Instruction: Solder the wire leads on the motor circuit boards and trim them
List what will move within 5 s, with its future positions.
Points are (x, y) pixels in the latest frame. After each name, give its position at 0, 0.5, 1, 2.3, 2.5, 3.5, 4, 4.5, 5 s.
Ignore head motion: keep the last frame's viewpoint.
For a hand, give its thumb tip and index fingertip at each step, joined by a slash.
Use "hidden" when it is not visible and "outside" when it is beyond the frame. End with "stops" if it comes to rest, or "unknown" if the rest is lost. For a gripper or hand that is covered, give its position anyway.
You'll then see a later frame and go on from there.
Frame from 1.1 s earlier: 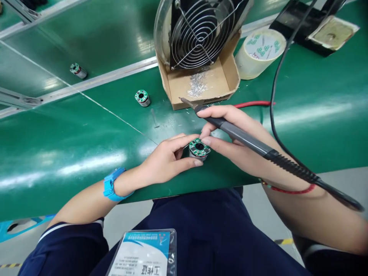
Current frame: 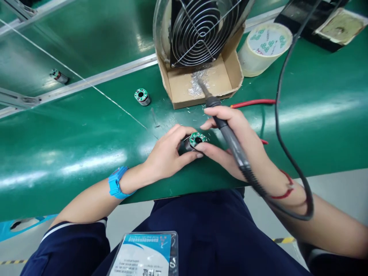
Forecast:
soldering iron: (229, 136) (231, 133) (253, 142) (279, 98) (281, 94) (245, 122) (254, 105) (245, 115) (242, 123)
red-handled cutting pliers: (244, 105) (244, 105) (244, 105) (244, 105) (244, 105) (219, 141) (226, 115) (218, 131) (215, 135)
thin silver solder wire: (118, 106) (115, 107) (125, 109) (132, 111) (131, 110) (133, 113) (124, 107) (123, 105) (124, 103)
small motor with green circuit board: (195, 142) (193, 133) (193, 133) (192, 133) (194, 134) (191, 140) (187, 135) (183, 130) (184, 133)
left hand: (200, 152)/(199, 137) (176, 129)/(176, 134) (178, 140)/(181, 145) (193, 139)/(198, 121) (192, 142)/(199, 125) (199, 148)/(198, 133) (197, 143)/(193, 127) (192, 139)/(191, 125) (191, 140)/(192, 125)
right hand: (197, 144)/(200, 113) (210, 134)/(206, 109) (248, 137)/(236, 133) unknown

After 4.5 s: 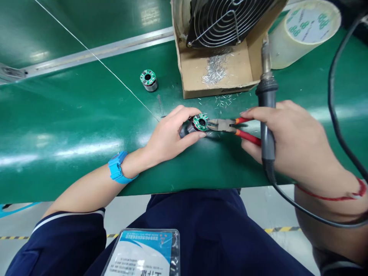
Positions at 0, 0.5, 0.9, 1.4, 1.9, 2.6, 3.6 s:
soldering iron: (267, 111) (262, 120) (267, 108) (300, 75) (306, 93) (297, 96) (270, 129)
red-handled cutting pliers: (235, 127) (232, 131) (239, 119) (247, 97) stops
thin silver solder wire: (127, 87) (128, 85) (128, 85) (118, 70) (53, 30) (71, 55) (113, 85)
small motor with green circuit board: (200, 123) (201, 125) (202, 127) (201, 116) (114, 10) (79, 8) (79, 8)
small motor with green circuit board: (149, 80) (149, 80) (149, 80) (149, 80) (149, 80) (151, 91) (223, 145)
left hand: (202, 134)/(203, 118) (200, 135)/(203, 117) (202, 137)/(204, 119) (204, 134)/(208, 111) (128, 25)/(122, 17) (155, 102)/(156, 84) (225, 164)/(222, 137)
right hand: (241, 135)/(242, 116) (237, 137)/(240, 123) (243, 124)/(249, 112) (247, 100)/(270, 73) (276, 90)/(301, 53) (267, 95)/(291, 67) (221, 131)/(217, 102)

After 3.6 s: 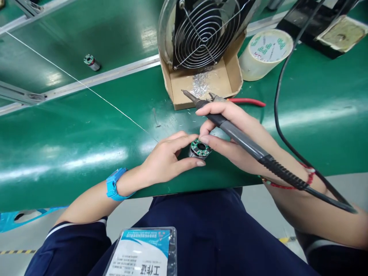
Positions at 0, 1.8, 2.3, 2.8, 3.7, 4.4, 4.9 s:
soldering iron: (236, 134) hidden hidden (275, 110) (249, 118) (264, 90) (265, 102)
red-handled cutting pliers: (236, 101) (236, 101) (236, 101) (236, 101) (214, 135) (225, 109) (225, 109)
thin silver solder wire: (115, 107) (133, 106) (134, 108) (134, 108) (134, 110) (85, 67) (76, 63)
small motor with green circuit board: (200, 149) (185, 133) (187, 131) (188, 132) (187, 134) (120, 71) (112, 35)
left hand: (208, 165)/(206, 142) (187, 134)/(189, 124) (190, 137)/(195, 124) (190, 139)/(199, 125) (195, 141)/(193, 129) (154, 90)/(148, 81) (134, 59)/(125, 50)

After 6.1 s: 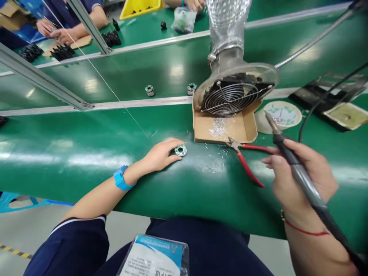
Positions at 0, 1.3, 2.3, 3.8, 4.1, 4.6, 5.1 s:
soldering iron: (296, 169) (246, 178) (249, 172) (239, 173) (222, 169) (234, 169) (274, 186)
thin silver solder wire: (128, 111) (160, 137) (159, 132) (161, 113) (108, 76) (136, 94) (156, 125)
small motor with green circuit board: (181, 150) (212, 176) (212, 178) (210, 159) (211, 160) (210, 157) (210, 157)
small motor with green circuit board: (191, 89) (191, 89) (191, 89) (191, 89) (178, 105) (165, 120) (179, 134)
left hand: (179, 158)/(185, 146) (220, 192)/(221, 171) (215, 192)/(222, 175) (212, 167)/(210, 154) (142, 89)/(132, 87) (168, 122)/(169, 115) (197, 157)/(196, 162)
right hand: (269, 157)/(279, 141) (220, 167)/(218, 152) (219, 162)/(221, 144) (209, 162)/(219, 144) (213, 164)/(209, 155) (219, 162)/(217, 146) (249, 177)/(250, 170)

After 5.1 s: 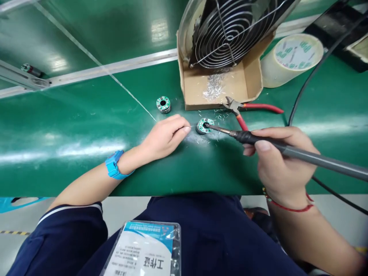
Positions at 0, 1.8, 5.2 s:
thin silver solder wire: (129, 94) (145, 98) (143, 99)
left hand: (188, 128)/(187, 135) (199, 134)/(205, 109) (198, 136)/(212, 119)

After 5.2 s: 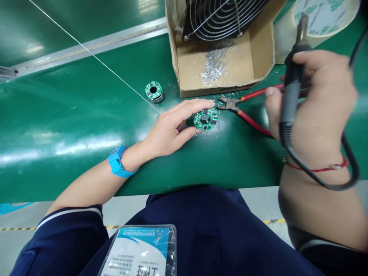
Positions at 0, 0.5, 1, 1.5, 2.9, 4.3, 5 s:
soldering iron: hidden (316, 92) (314, 93) (323, 94) (255, 136) (207, 115) (300, 128)
thin silver solder wire: (127, 84) (120, 79) (43, 33) (79, 58) (112, 90) (60, 36) (95, 84)
small motor with green circuit board: (205, 118) (204, 114) (103, 6) outside stops
small motor with green circuit board: (154, 92) (154, 92) (154, 92) (153, 95) (210, 145) hidden (206, 109)
small motor with green circuit board: hidden hidden hidden hidden hidden (124, 5) (164, 84)
left hand: (195, 128)/(212, 106) (202, 131)/(211, 105) (115, 14)/outside (150, 109)/(158, 85) (217, 161)/(216, 137) (131, 19)/outside (170, 105)/(170, 105)

